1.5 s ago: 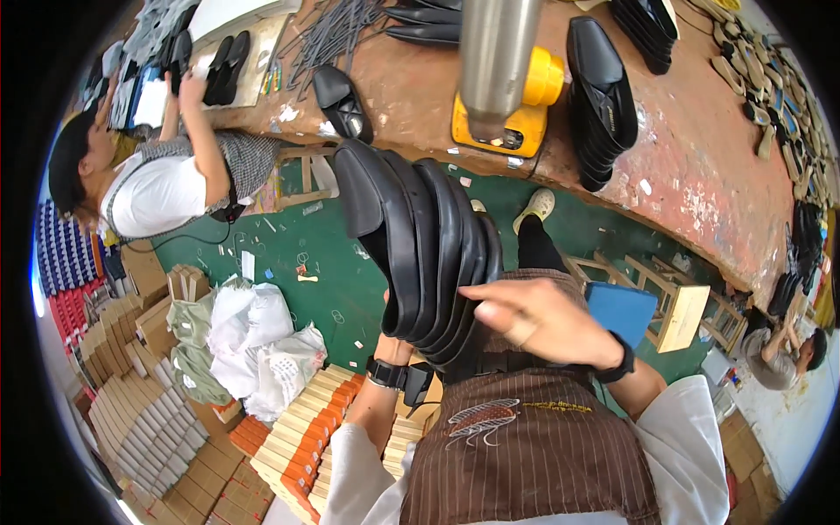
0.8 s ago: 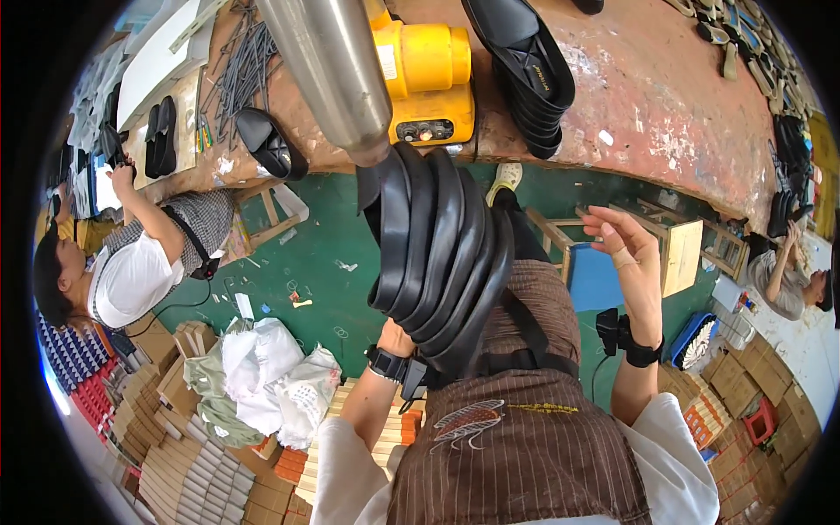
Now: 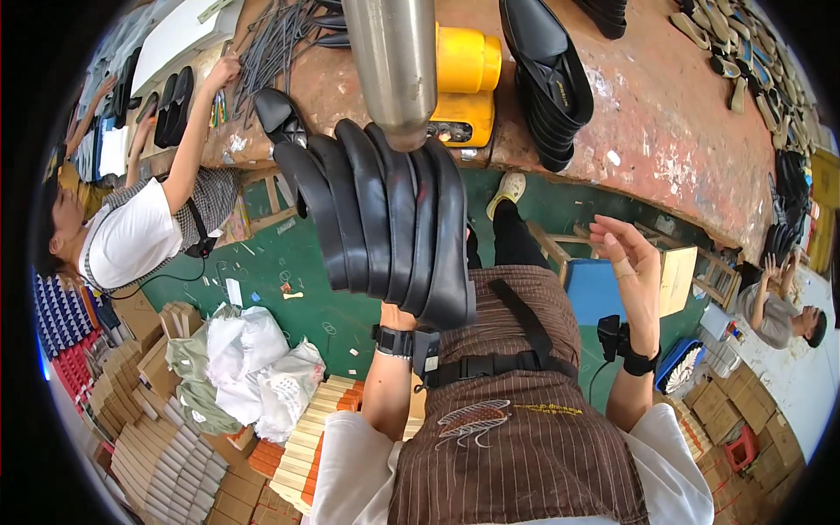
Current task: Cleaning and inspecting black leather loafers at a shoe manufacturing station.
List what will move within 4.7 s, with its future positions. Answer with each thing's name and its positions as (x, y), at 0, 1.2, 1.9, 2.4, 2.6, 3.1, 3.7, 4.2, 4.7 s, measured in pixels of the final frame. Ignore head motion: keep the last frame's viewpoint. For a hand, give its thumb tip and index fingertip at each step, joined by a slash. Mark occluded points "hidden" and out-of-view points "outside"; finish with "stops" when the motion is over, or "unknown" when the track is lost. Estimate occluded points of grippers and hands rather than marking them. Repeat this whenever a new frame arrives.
stack of black leather loafers: (381, 223) (429, 262) (443, 256) (413, 243) (419, 241) (468, 261) (425, 253) (447, 235) (415, 264)
left hand: (389, 233)/(440, 212) (413, 292)/(412, 271) (412, 297)/(424, 270) (402, 267)/(441, 266) (400, 273)/(429, 265) (449, 288)/(428, 254) (399, 266)/(448, 265) (423, 253)/(443, 248) (391, 300)/(414, 285)
right hand: (607, 236)/(598, 220) (440, 303)/(469, 251) (492, 313)/(488, 274) (570, 258)/(562, 241) (581, 254)/(578, 225) (517, 283)/(515, 242) (625, 235)/(602, 215) (625, 242)/(605, 221) (614, 231)/(588, 211)

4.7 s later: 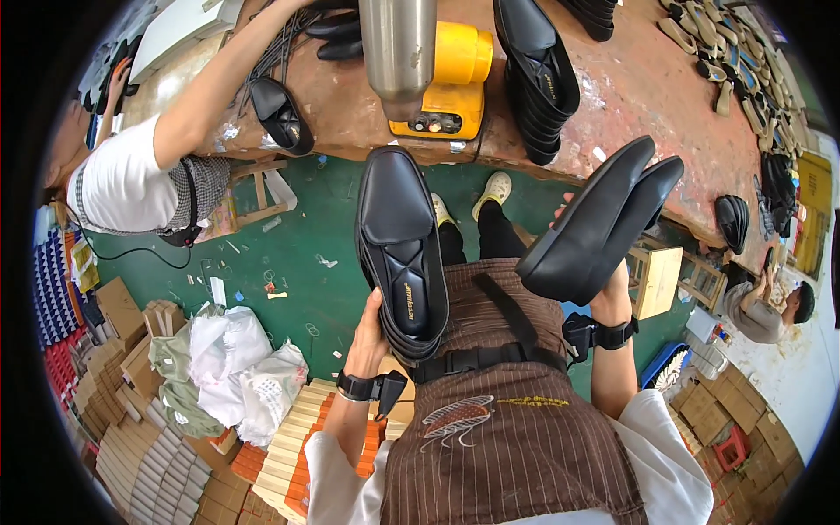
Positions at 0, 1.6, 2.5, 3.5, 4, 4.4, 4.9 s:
stack of black leather loafers: (402, 252) (418, 257) (428, 289) (419, 252) (475, 241) (426, 243) (408, 216)
left hand: (377, 287)/(399, 274) (391, 283)/(401, 266) (394, 295)/(423, 292) (405, 284)/(388, 251) (457, 283)/(409, 238) (382, 243)/(429, 235) (367, 223)/(417, 207)
right hand: (600, 214)/(573, 197) (619, 259)/(610, 244) (624, 253)/(612, 236) (582, 215)/(565, 201) (511, 287)/(508, 250) (621, 252)/(603, 235) (639, 259)/(622, 243)

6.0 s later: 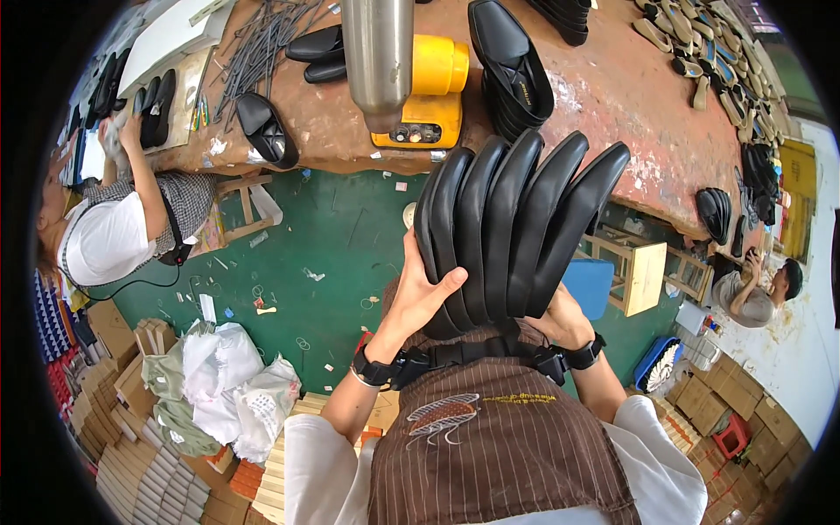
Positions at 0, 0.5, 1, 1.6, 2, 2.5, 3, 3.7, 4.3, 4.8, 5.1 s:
stack of black leather loafers: (496, 234) (571, 221) (608, 222) (603, 223) (603, 226) (613, 223) (617, 199) (650, 99) (617, 100) (644, 117) (627, 100)
black leather loafer: hidden (414, 240) (422, 237) (394, 221) (413, 211) (428, 247) hidden hidden hidden hidden hidden
left hand: (470, 273)/(421, 215) (375, 229)/(415, 222) (350, 230)/(421, 220) (325, 227)/(392, 204) (337, 209)/(407, 191) (354, 245)/(424, 233) (515, 229)/(490, 172) (635, 131)/(578, 102) (620, 143)/(564, 120) (647, 164)/(588, 120) (631, 145)/(580, 106)
right hand: (519, 291)/(508, 262) (578, 256)/(556, 244) (611, 249)/(594, 235) (609, 249)/(592, 233) (609, 254)/(594, 240) (618, 255)/(603, 238) (596, 260)/(597, 235) (662, 157)/(650, 120) outside outside outside

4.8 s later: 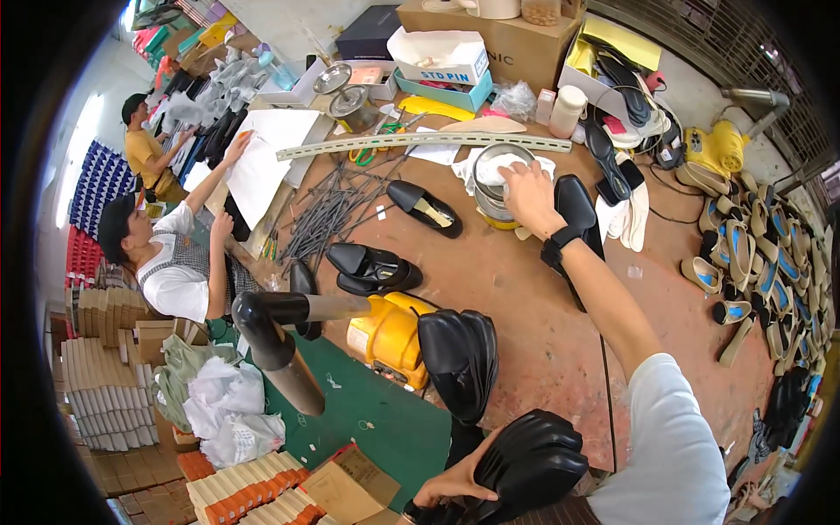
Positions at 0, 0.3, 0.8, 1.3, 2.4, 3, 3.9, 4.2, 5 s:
stack of black leather loafers: (528, 462) (524, 440) (533, 437) (585, 367) (576, 382) (576, 382) (583, 375) (583, 373) (593, 376)
white cleaning cloth: (496, 168) (499, 180) (500, 181) (675, 350) (574, 341) (495, 448) (587, 405) (551, 383) (640, 373)
left hand: (499, 497)/(508, 428) (495, 479)/(510, 412) (511, 472)/(511, 409) (562, 394)/(533, 346) (494, 344)/(504, 350) (501, 334)/(503, 338) (526, 387)/(508, 352) (518, 361)/(504, 354) (567, 409)/(532, 356)
right hand: (512, 187)/(504, 171) (513, 190)/(505, 184) (523, 193)/(511, 183) (671, 368)/(681, 344) (571, 372)/(570, 353) (514, 448)/(507, 436) (587, 422)/(589, 408) (559, 400)/(556, 386) (636, 387)/(643, 377)

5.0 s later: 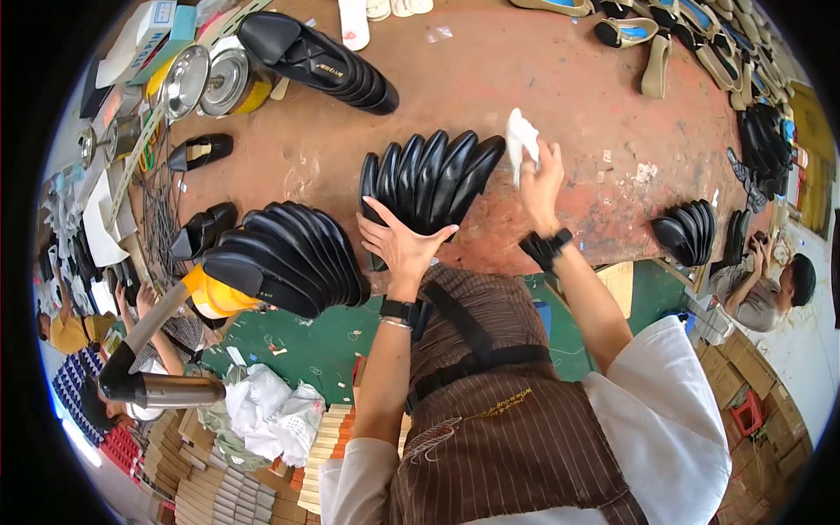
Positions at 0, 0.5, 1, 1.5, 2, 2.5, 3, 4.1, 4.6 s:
stack of black leather loafers: (424, 184) (413, 179) (413, 248) (414, 247) (387, 253) (385, 256) (387, 258) (309, 218) (341, 231)
white cleaning cloth: (521, 142) (548, 133) (380, 185) (435, 237) (447, 294) (442, 298) (453, 258) (398, 241) (350, 164)
left hand: (453, 228)/(362, 199) (416, 219)/(341, 198) (409, 266)/(419, 262) (427, 286)/(406, 244) (396, 292)/(393, 270) (393, 292)/(400, 279) (394, 288)/(388, 270) (343, 249)/(352, 228) (348, 263)/(352, 244)
right hand: (526, 161)/(529, 144) (552, 154)/(550, 129) (418, 200)/(386, 185) (463, 230)/(439, 217) (471, 295)/(449, 296) (465, 291)/(435, 290) (477, 261)/(449, 253) (453, 258)/(404, 242) (407, 176)/(355, 172)

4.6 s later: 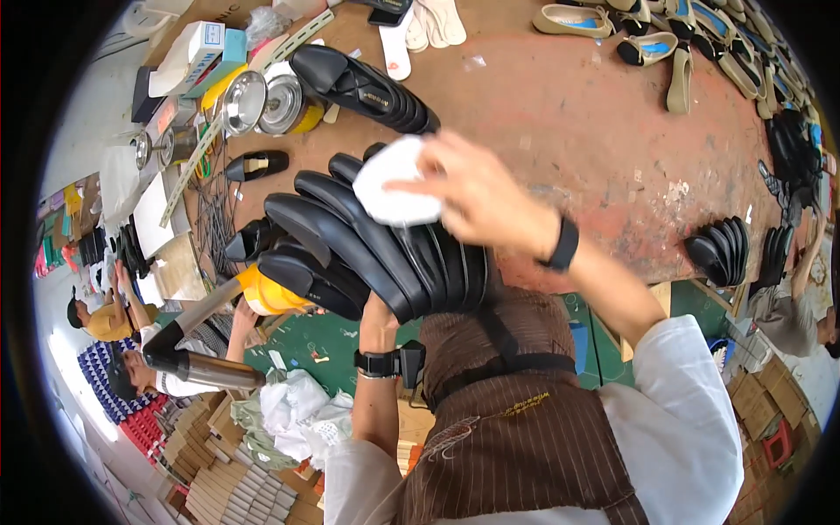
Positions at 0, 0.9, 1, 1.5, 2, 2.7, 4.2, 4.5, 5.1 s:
stack of black leather loafers: (387, 243) (431, 104) (440, 99) (442, 111) stops
tall stack of black leather loafers: (304, 278) (304, 278) (304, 278) (304, 278) (351, 256) (341, 310) (344, 392) stops
white cleaning cloth: (394, 184) (589, 207) (538, 166) (239, 84) (249, 100) stops
nested pair of black loafers: hidden hidden hidden hidden hidden (400, 248) (348, 310) stops
left hand: (393, 273)/(397, 257) (449, 137)/(438, 125) (463, 158)/(446, 142) (360, 319)/(346, 315) (388, 292)/(370, 268) (340, 341)/(324, 307) (356, 403)/(367, 395) (352, 401)/(364, 393) (356, 407)/(368, 398)
right hand: (443, 196)/(398, 190) (594, 216)/(590, 199) (553, 179)/(545, 157) (263, 91)/(248, 80) (370, 289)/(387, 236) (409, 325)/(390, 280) (349, 392)/(348, 375) (344, 392)/(343, 377) (339, 408)/(329, 390)

